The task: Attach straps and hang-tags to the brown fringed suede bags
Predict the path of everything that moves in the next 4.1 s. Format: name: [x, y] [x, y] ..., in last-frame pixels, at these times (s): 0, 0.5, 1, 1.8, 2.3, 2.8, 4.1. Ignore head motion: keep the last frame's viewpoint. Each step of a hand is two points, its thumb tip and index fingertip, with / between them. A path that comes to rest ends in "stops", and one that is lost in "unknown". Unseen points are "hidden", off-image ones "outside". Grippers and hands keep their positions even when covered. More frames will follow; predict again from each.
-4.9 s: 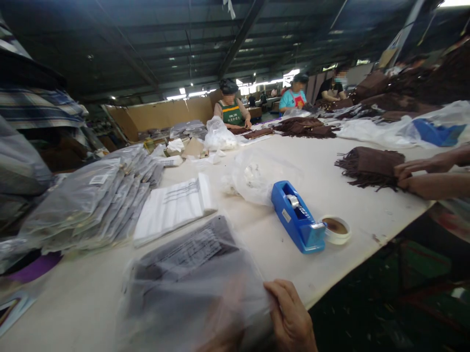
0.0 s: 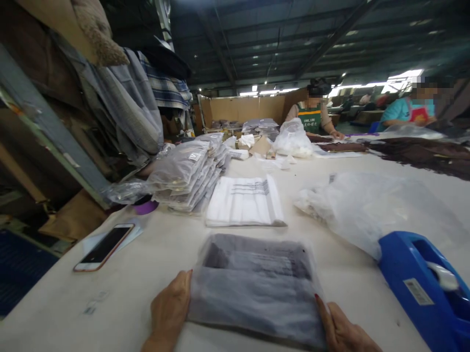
dark suede bag in translucent plastic sleeve: [253, 288] [258, 287] [257, 283] [254, 280] [254, 278] [255, 283] [245, 283]
left hand: [190, 274]/[189, 284] [258, 288]/[250, 267] [258, 268]/[249, 268] [255, 268]/[247, 269] [256, 270]/[246, 269] [257, 268]/[248, 267] [221, 276]/[214, 269]

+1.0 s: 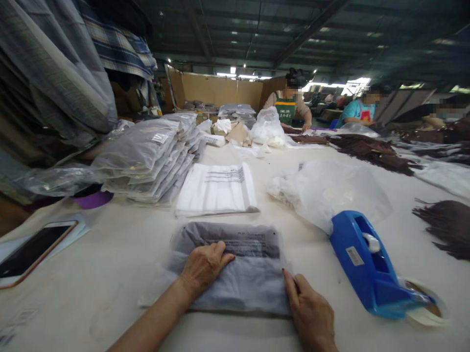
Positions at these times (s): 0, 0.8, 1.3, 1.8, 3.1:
dark suede bag in translucent plastic sleeve: [229, 269] [227, 266] [226, 264] [227, 269] [216, 271]
strip of clear tape: hidden [400, 279] [418, 323] hidden hidden
left hand: [230, 255]/[221, 255] [227, 255]/[219, 257] [228, 257]/[218, 257] [229, 254]/[221, 255] [191, 268]/[183, 262]
right hand: [284, 277]/[291, 292] [407, 272]/[396, 284] [434, 330]/[420, 328] unknown

